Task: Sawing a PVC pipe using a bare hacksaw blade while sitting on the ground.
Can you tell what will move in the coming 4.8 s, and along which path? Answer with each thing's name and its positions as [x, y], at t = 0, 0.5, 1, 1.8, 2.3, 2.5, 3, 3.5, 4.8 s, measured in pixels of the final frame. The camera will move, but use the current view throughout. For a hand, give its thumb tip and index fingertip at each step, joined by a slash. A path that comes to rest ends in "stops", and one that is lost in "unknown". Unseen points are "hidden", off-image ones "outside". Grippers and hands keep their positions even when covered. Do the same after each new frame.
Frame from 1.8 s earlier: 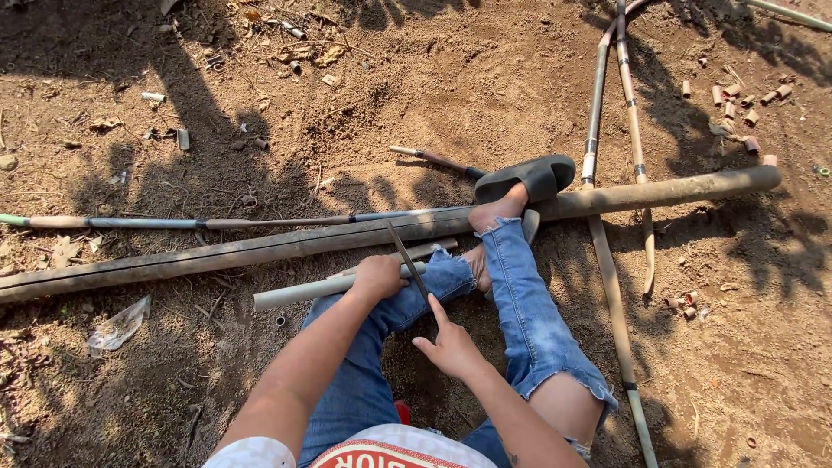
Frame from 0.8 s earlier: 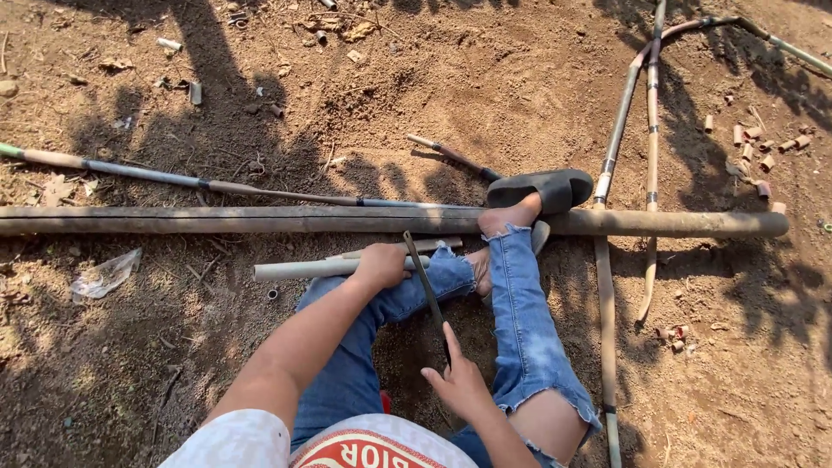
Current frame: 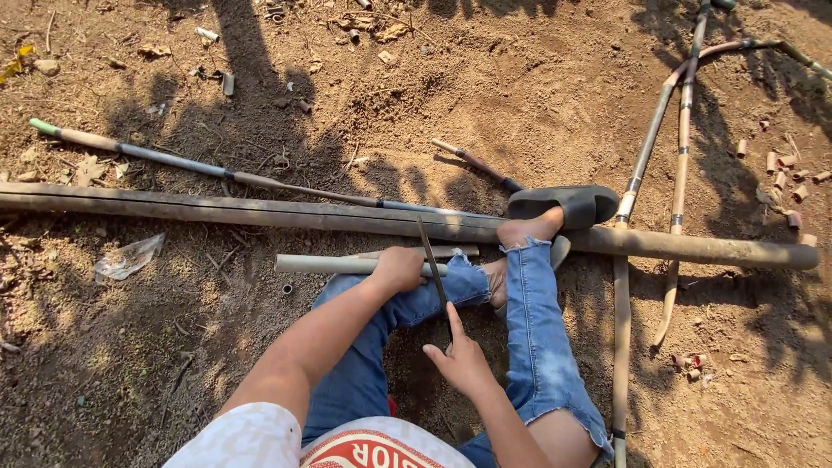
hacksaw blade with black grip: [435, 273] [435, 287] [437, 292] [431, 272] [436, 292] [429, 271] [430, 284] [436, 295] [432, 296]
right hand: [430, 350]/[453, 303] [427, 366]/[453, 317] [433, 377]/[458, 328] [424, 347]/[447, 300] [429, 371]/[454, 324] [420, 343]/[444, 298] [423, 364]/[447, 316] [429, 379]/[453, 330] [424, 380]/[450, 332]

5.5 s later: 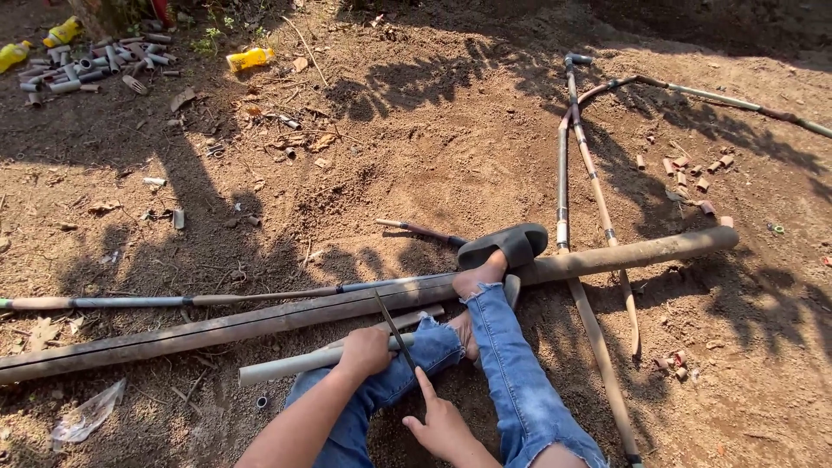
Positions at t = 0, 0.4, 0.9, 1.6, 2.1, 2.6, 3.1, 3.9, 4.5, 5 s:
hacksaw blade with black grip: [400, 343] [409, 360] [402, 350] [404, 361] [402, 356] [396, 341] [404, 351] [404, 345] [402, 351] [402, 352]
right hand: [409, 422]/[423, 367] [417, 451]/[434, 395] [408, 437]/[422, 380] [416, 452]/[430, 393] [413, 447]/[425, 390] [407, 422]/[418, 367] [414, 427]/[426, 372] [418, 430]/[427, 373] stops

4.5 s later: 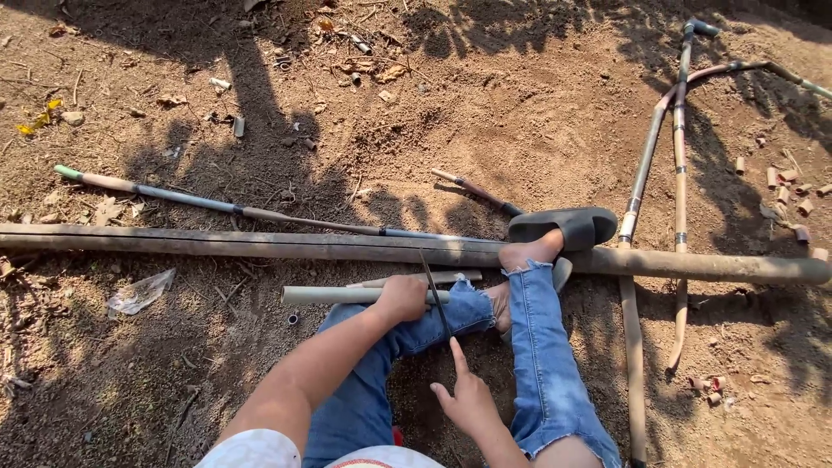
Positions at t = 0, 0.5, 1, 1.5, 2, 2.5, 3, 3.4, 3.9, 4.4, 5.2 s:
hacksaw blade with black grip: [439, 307] [439, 308] [441, 317] [444, 327] [439, 315] [436, 304] [435, 299] [438, 322] [440, 324] [441, 329] [443, 306]
right hand: [438, 387]/[458, 337] [441, 385]/[461, 338] [440, 403]/[463, 354] [439, 416]/[464, 366] [432, 402]/[456, 350] [428, 388]/[452, 338] [428, 381]/[452, 330] [430, 412]/[456, 360] [433, 414]/[458, 362] [433, 422]/[457, 369] [442, 379]/[461, 328]

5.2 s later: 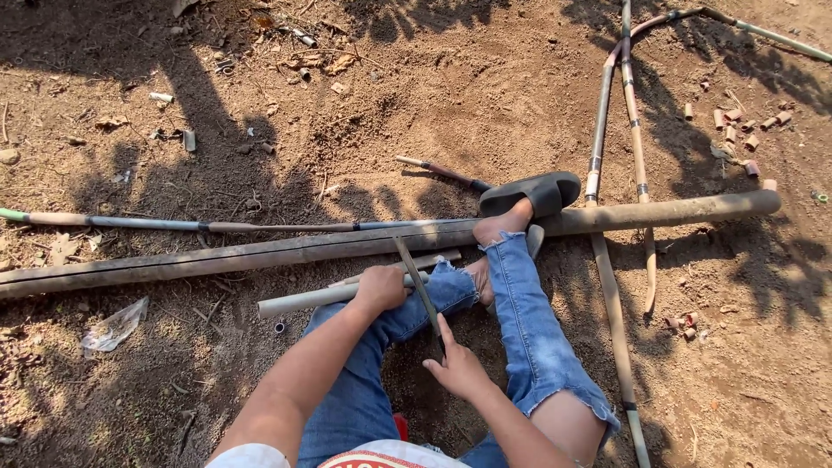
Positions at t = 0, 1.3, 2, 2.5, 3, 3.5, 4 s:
right hand: [431, 365]/[443, 313] [418, 363]/[436, 316] [436, 378]/[445, 334] [429, 371]/[438, 325] [427, 369]/[440, 318] [430, 378]/[444, 326] [425, 366]/[440, 315]

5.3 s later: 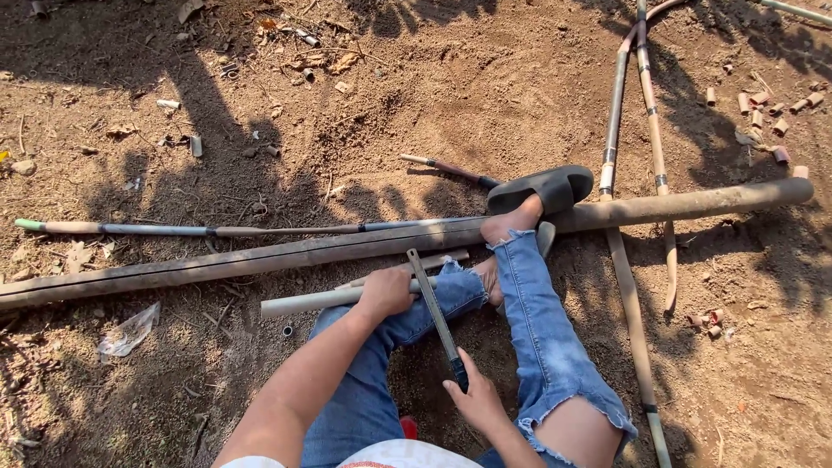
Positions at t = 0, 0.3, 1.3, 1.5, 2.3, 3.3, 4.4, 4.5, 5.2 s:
hacksaw blade with black grip: [434, 312] [440, 316] [451, 307] [445, 304] [441, 288] [435, 307] [436, 321] [435, 317] [427, 303]
left hand: [410, 294]/[400, 284] [411, 285]/[400, 280] [417, 296]/[392, 283] [417, 295]/[392, 280] [419, 295]/[401, 284] [418, 298]/[400, 286] [420, 308]/[406, 296] stops
right hand: [449, 386]/[462, 349] [451, 394]/[461, 354] [455, 387]/[468, 348] [455, 385]/[465, 345] [460, 367]/[462, 328] [451, 393]/[459, 347] [443, 421]/[459, 367] [444, 408]/[456, 354] [428, 392]/[446, 339]

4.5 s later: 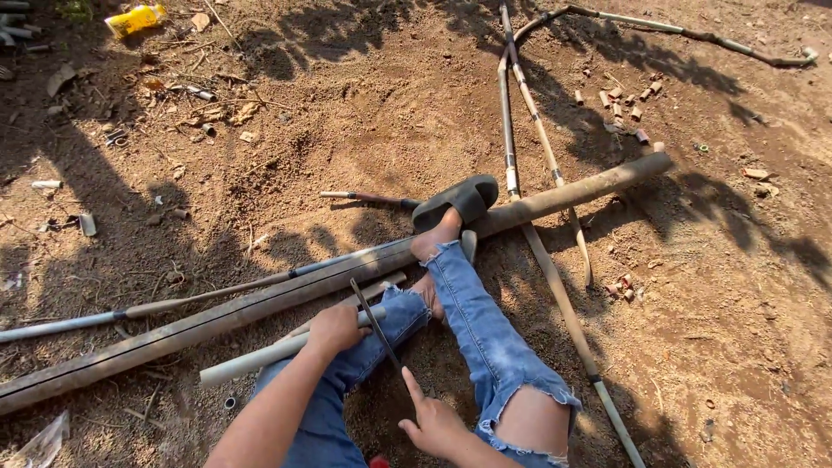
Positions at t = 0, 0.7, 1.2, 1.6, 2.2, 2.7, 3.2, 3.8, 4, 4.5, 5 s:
hacksaw blade with black grip: [381, 334] [370, 322] [374, 332] [374, 331] [370, 325] [369, 321] [373, 328] [376, 331] [371, 323] [373, 325] [375, 332]
right hand: [405, 419]/[407, 364] [387, 408]/[396, 352] [396, 424]/[406, 368] [396, 422]/[404, 365] [392, 410]/[399, 355] [389, 400]/[395, 345] [396, 413]/[402, 358] [403, 416]/[407, 361] [397, 407]/[401, 353] [397, 405]/[401, 352] [397, 420]/[402, 365]

